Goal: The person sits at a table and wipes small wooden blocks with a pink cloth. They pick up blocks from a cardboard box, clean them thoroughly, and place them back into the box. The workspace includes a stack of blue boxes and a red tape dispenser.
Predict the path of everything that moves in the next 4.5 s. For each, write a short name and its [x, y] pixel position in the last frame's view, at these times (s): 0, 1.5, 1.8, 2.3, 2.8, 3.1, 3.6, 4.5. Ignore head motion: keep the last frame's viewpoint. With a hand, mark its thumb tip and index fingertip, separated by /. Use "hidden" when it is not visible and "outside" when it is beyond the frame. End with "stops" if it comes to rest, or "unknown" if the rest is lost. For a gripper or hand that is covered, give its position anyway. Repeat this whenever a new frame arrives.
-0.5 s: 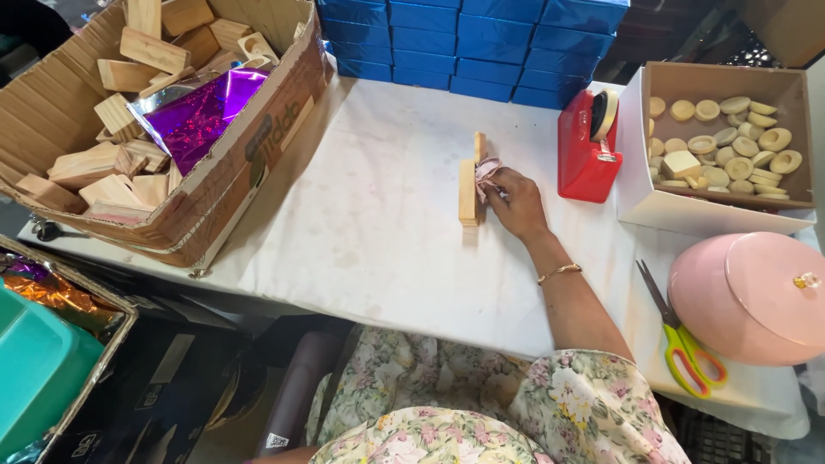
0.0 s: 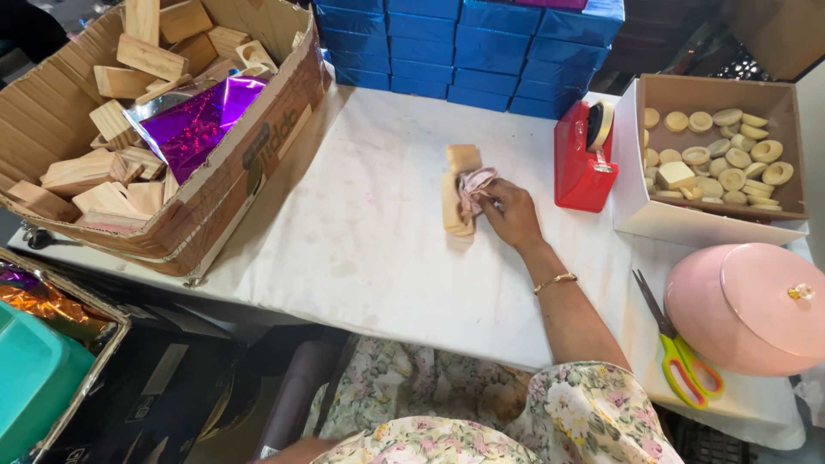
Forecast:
wooden block with swivel lid: [458, 191] [462, 141] [496, 170] [471, 143] [455, 139] [498, 165] [474, 145] [464, 139]
pink cloth: [476, 187] [462, 186] [513, 167] [473, 186] [462, 190] [520, 174] [472, 193] [469, 182]
left hand: [352, 453]/[365, 431] [447, 147]/[480, 167] [488, 174]/[505, 185] [459, 152]/[484, 162] [440, 143]/[470, 160] [487, 170]/[510, 176] [457, 151]/[484, 163] [444, 154]/[465, 135]
right hand: [479, 198]/[477, 188] [477, 201]/[470, 191] [511, 186]/[508, 175] [485, 205]/[473, 184] [474, 205]/[466, 184] [513, 178]/[520, 167] [469, 198]/[470, 192] [468, 207]/[460, 189]

